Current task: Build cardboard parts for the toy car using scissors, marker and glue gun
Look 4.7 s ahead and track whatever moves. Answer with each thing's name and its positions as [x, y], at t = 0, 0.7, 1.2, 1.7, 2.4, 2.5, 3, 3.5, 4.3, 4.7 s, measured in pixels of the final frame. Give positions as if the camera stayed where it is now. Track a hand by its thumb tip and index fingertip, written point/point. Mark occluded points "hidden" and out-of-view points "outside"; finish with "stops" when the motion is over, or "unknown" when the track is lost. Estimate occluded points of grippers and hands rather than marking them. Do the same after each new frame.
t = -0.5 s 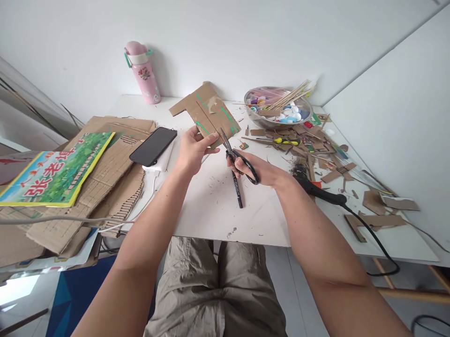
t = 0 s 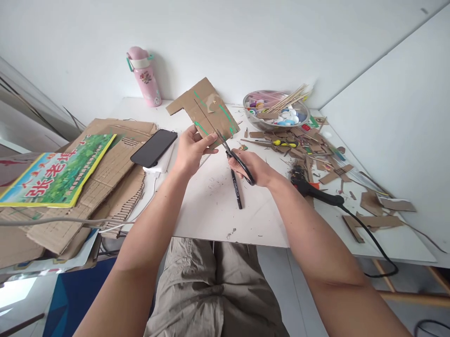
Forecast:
brown cardboard piece with green markings: [208, 110] [207, 109] [210, 110] [212, 116] [212, 114] [213, 115] [221, 121] [219, 119] [223, 123] [222, 131]
black-handled scissors: [233, 155] [231, 155] [231, 157] [231, 157] [232, 156] [233, 156] [240, 161] [237, 161] [238, 164] [236, 166]
left hand: [219, 135]/[206, 128] [219, 137]/[204, 131] [223, 138]/[206, 132] [220, 118]/[209, 139] [223, 119]/[211, 141] [223, 119]/[213, 140] [233, 128]/[222, 147] [230, 126]/[221, 145] [222, 124]/[215, 149] [221, 133]/[213, 153]
right hand: [218, 156]/[235, 163] [213, 157]/[236, 165] [213, 154]/[236, 165] [212, 158]/[231, 167] [217, 156]/[233, 167] [218, 157]/[234, 167] [235, 163]/[238, 174] [226, 162]/[241, 174] [224, 165]/[242, 174] [230, 165]/[235, 181]

